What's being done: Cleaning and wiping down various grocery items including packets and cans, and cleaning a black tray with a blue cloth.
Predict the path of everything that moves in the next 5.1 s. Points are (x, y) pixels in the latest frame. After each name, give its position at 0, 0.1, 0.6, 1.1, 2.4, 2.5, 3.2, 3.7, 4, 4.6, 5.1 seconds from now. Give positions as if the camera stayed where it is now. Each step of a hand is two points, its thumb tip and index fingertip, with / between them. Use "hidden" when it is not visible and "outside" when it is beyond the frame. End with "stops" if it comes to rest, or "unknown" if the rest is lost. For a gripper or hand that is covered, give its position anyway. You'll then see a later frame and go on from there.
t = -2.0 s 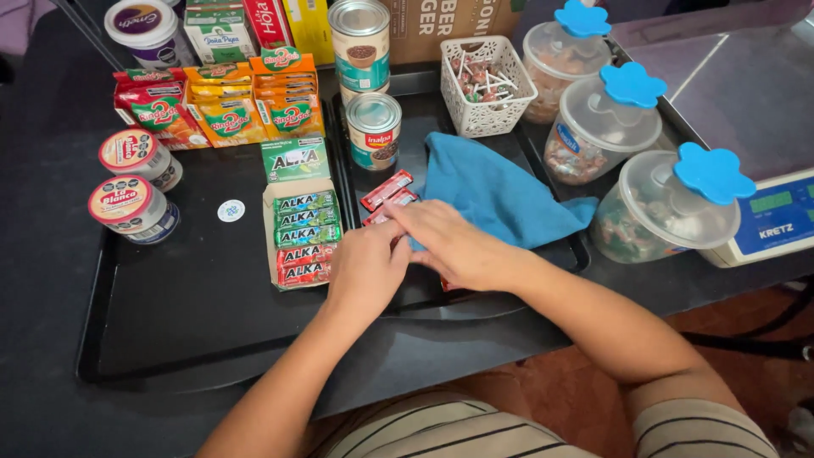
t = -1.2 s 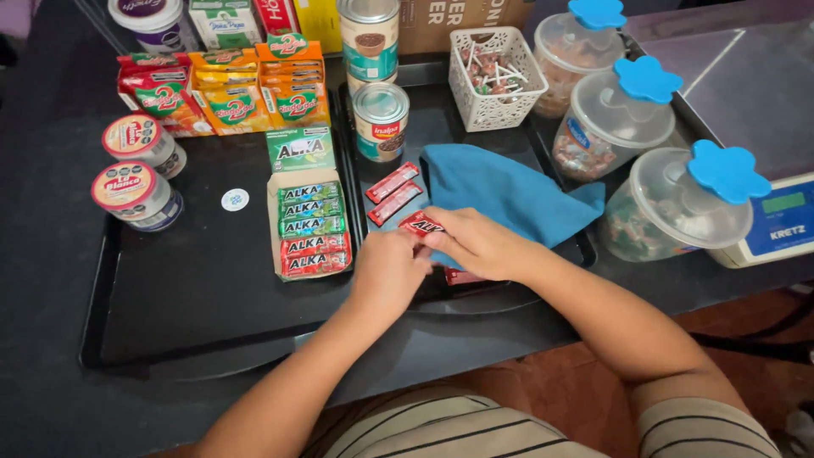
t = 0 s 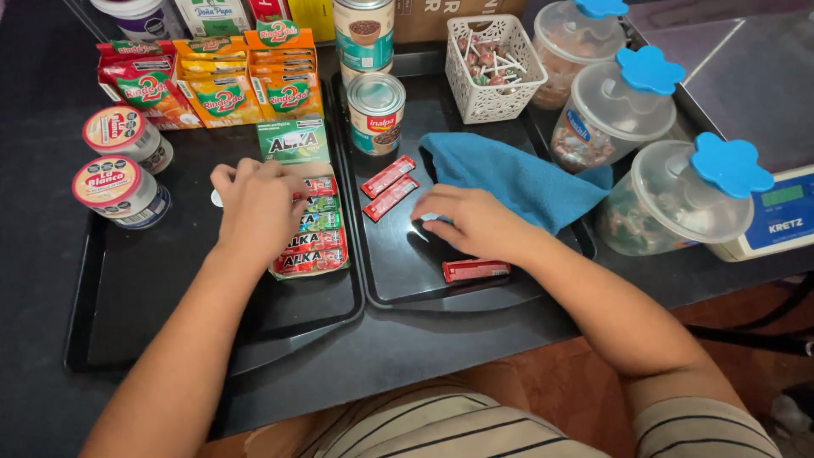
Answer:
blue cloth: (511, 182) (511, 182) (511, 182) (511, 182) (500, 213) (500, 212) (497, 216) (495, 214) (501, 213) (504, 202) (504, 202)
red Alka candy packet: (390, 197) (390, 197) (404, 215) (408, 239) (407, 231) (403, 225) (407, 244) (343, 203) (309, 204) stops
red Alka candy packet: (388, 177) (388, 177) (388, 177) (388, 177) (388, 177) (388, 177) (388, 177) (388, 177) (388, 177) (387, 195) (417, 232)
left hand: (299, 205)/(301, 197) (299, 206)/(302, 192) (310, 215)/(307, 175) (401, 267)/(396, 232) (402, 238)/(414, 233) (400, 230)/(406, 235) (408, 240)/(409, 231) (323, 209)/(349, 200) (298, 202)/(304, 185) (336, 217)/(341, 195) (408, 236)/(397, 217)
right hand: (422, 222)/(417, 216) (428, 230)/(406, 215) (426, 237)/(416, 213) (436, 240)/(419, 230) (420, 240)/(443, 243) (421, 234)/(443, 238) (439, 230)/(427, 200) (451, 193)/(463, 204) (433, 195)/(452, 211) (418, 200)/(386, 176) (427, 206)/(407, 198)

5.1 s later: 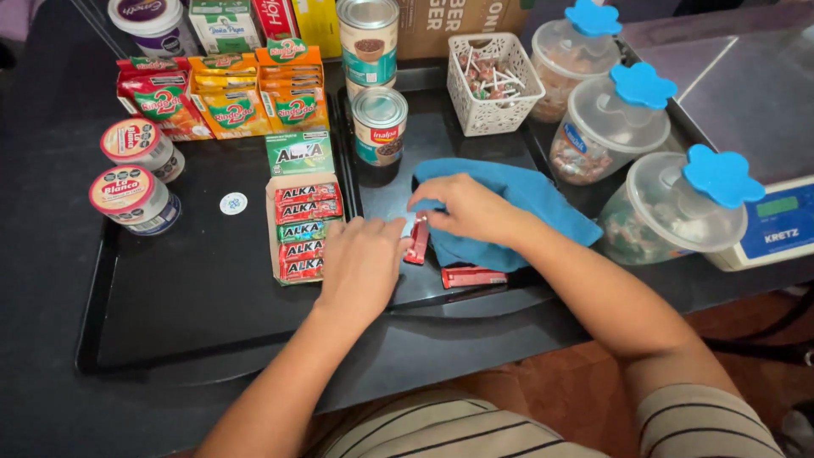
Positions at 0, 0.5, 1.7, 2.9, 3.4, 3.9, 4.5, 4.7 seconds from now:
blue cloth: (509, 210) (537, 217) (505, 214) (503, 209) (507, 210) (501, 210) (507, 218) (502, 213)
red Alka candy packet: (417, 238) (433, 232) (400, 221) (318, 226) (314, 227) (306, 228) stops
red Alka candy packet: (474, 276) (474, 276) (474, 276) (474, 276) (456, 278) (446, 255) (415, 262) (428, 260)
left hand: (409, 243)/(400, 225) (399, 254)/(412, 217) (388, 209)/(385, 198) (297, 227)/(308, 223) (346, 224)/(344, 215) (435, 255)/(427, 241) (405, 231)/(405, 206) (405, 221)/(407, 204)
right hand: (429, 214)/(409, 206) (454, 195)/(471, 173) (428, 230)/(459, 234) (444, 211)/(444, 210) (461, 285)/(445, 259) (436, 246)/(439, 235) (434, 219)/(426, 186) (425, 226)/(419, 219)

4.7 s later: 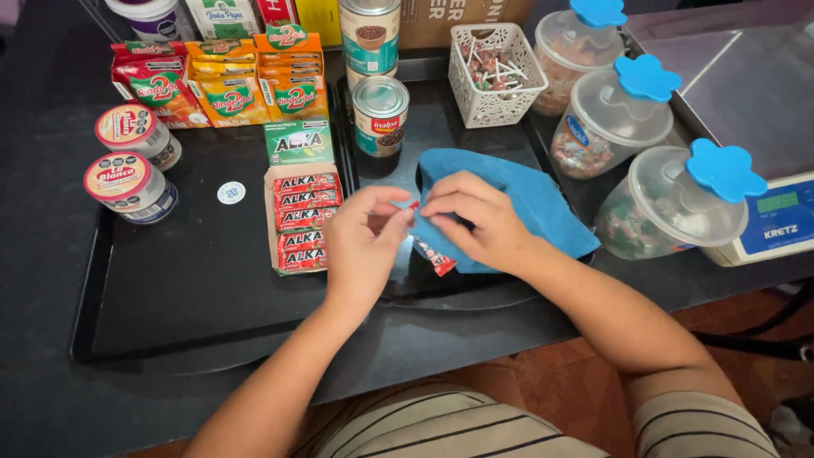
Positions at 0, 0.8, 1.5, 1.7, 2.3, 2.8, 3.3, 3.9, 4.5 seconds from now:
blue cloth: (506, 206) (487, 215) (491, 200) (490, 204) (497, 204) (519, 219) (518, 218) (527, 219) (530, 216)
green Alka display box: (303, 200) (303, 200) (303, 200) (303, 200) (303, 200) (306, 205) (308, 200) (461, 129) (453, 138)
red Alka candy packet: (432, 252) (398, 211) (396, 226) (396, 229) (318, 240) (426, 113) stops
left hand: (407, 213)/(409, 196) (380, 191)/(354, 171) (403, 238)/(409, 229) (405, 227)/(381, 229) (302, 235)/(298, 219) (273, 208)/(265, 198) (249, 203)/(250, 184) (413, 145)/(416, 131) (441, 142)/(415, 133)
right hand: (428, 218)/(421, 211) (412, 243)/(432, 267) (417, 254)/(403, 218) (430, 233)/(426, 222) (424, 223)/(430, 214) (474, 255)/(456, 239) (473, 255)/(454, 236) (470, 258)/(454, 227) (473, 258)/(463, 233)

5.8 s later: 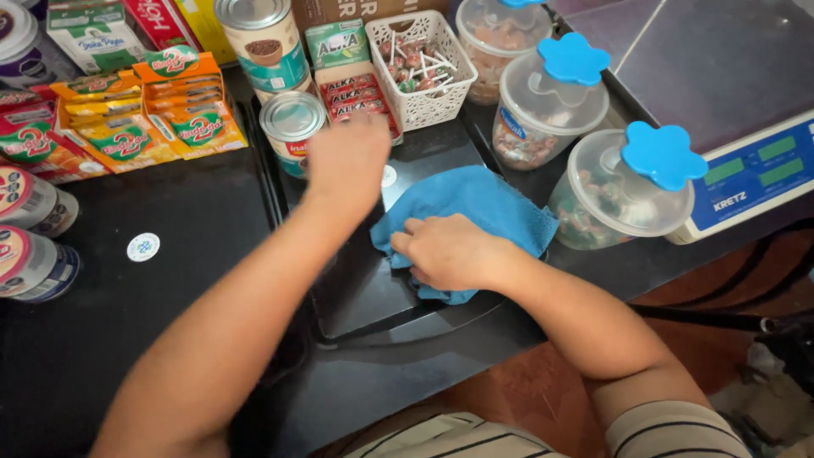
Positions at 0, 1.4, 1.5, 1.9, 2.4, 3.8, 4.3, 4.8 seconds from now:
blue cloth: (468, 219) (349, 237) (291, 271) (349, 256) (358, 202) (347, 266) (371, 255) (333, 250)
Inalpa food can: (265, 45) (312, 260) (317, 264) (341, 284) (327, 278) (315, 273) (311, 258) (294, 255)
left hand: (369, 132)/(373, 134) (288, 247)/(307, 236) (304, 255)/(309, 237) (366, 334)/(285, 264) (300, 276)/(278, 239) (319, 287)/(260, 230) (342, 289)/(274, 229) (324, 291)/(258, 229)
right hand: (416, 269)/(404, 244) (384, 309)/(372, 217) (334, 389)/(278, 309) (342, 265)/(338, 192) (374, 214)/(372, 200) (369, 292)/(335, 263) (375, 241)/(359, 221) (348, 293)/(316, 230)

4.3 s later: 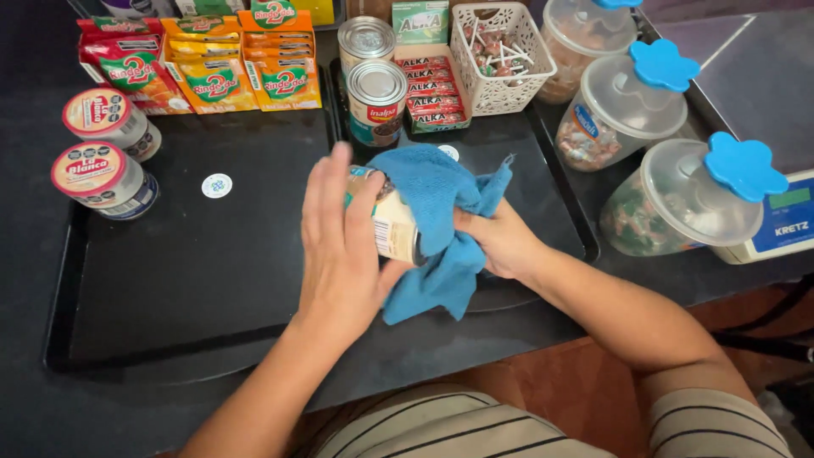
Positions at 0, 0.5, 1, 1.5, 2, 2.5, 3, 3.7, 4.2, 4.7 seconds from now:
blue cloth: (439, 226) (427, 207) (442, 217) (466, 264) (438, 225) (446, 239) (448, 274) (570, 235) (594, 238) (585, 236)
Inalpa food can: (385, 219) (371, 213) (390, 234) (412, 285) (388, 242) (408, 234) (407, 255) (487, 149) (538, 138) (541, 132)
left hand: (413, 252)/(376, 179) (399, 250)/(351, 180) (408, 267)/(385, 193) (437, 309)/(430, 242) (393, 229)/(388, 194) (349, 211)/(365, 172) (392, 269)/(360, 177) (493, 164)/(456, 107) (531, 172)/(528, 94) (404, 127)/(337, 54)
right hand: (447, 213)/(430, 193) (438, 248)/(410, 187) (445, 294)/(412, 247) (489, 309)/(421, 248) (441, 275)/(441, 226) (438, 291)/(438, 251) (453, 243)/(407, 235) (598, 220)/(620, 211) (612, 220)/(644, 221) (613, 227)/(635, 207)

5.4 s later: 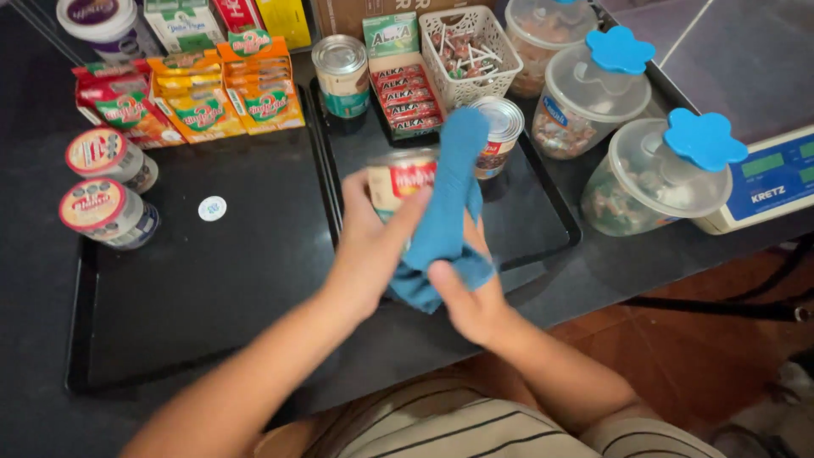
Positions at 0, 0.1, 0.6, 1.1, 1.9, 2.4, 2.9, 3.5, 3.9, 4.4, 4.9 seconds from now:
blue cloth: (445, 216) (446, 217) (455, 263) (436, 253) (443, 297) (465, 216) (482, 232) (446, 283) (440, 292) (440, 306) (526, 239)
Inalpa food can: (404, 191) (402, 192) (433, 220) (431, 174) (463, 229) (424, 232) (427, 211) (440, 186) (438, 221) (440, 236) (450, 156)
left hand: (429, 190)/(386, 175) (426, 199)/(379, 178) (433, 248)/(410, 125) (414, 192)/(423, 175) (462, 271)/(433, 184) (430, 274)/(423, 216) (442, 220)/(437, 175) (455, 237)/(402, 141) (444, 272)/(422, 169) (433, 282)/(444, 180) (480, 202)/(431, 135)
right hand: (494, 238)/(479, 223) (493, 235)/(467, 218) (494, 194)/(452, 180) (492, 188)/(446, 170) (470, 213)/(451, 191) (487, 228)/(454, 205) (510, 251)/(473, 206) (458, 219)/(448, 197) (462, 208)/(437, 206) (472, 197)/(434, 195) (564, 185)/(560, 188)

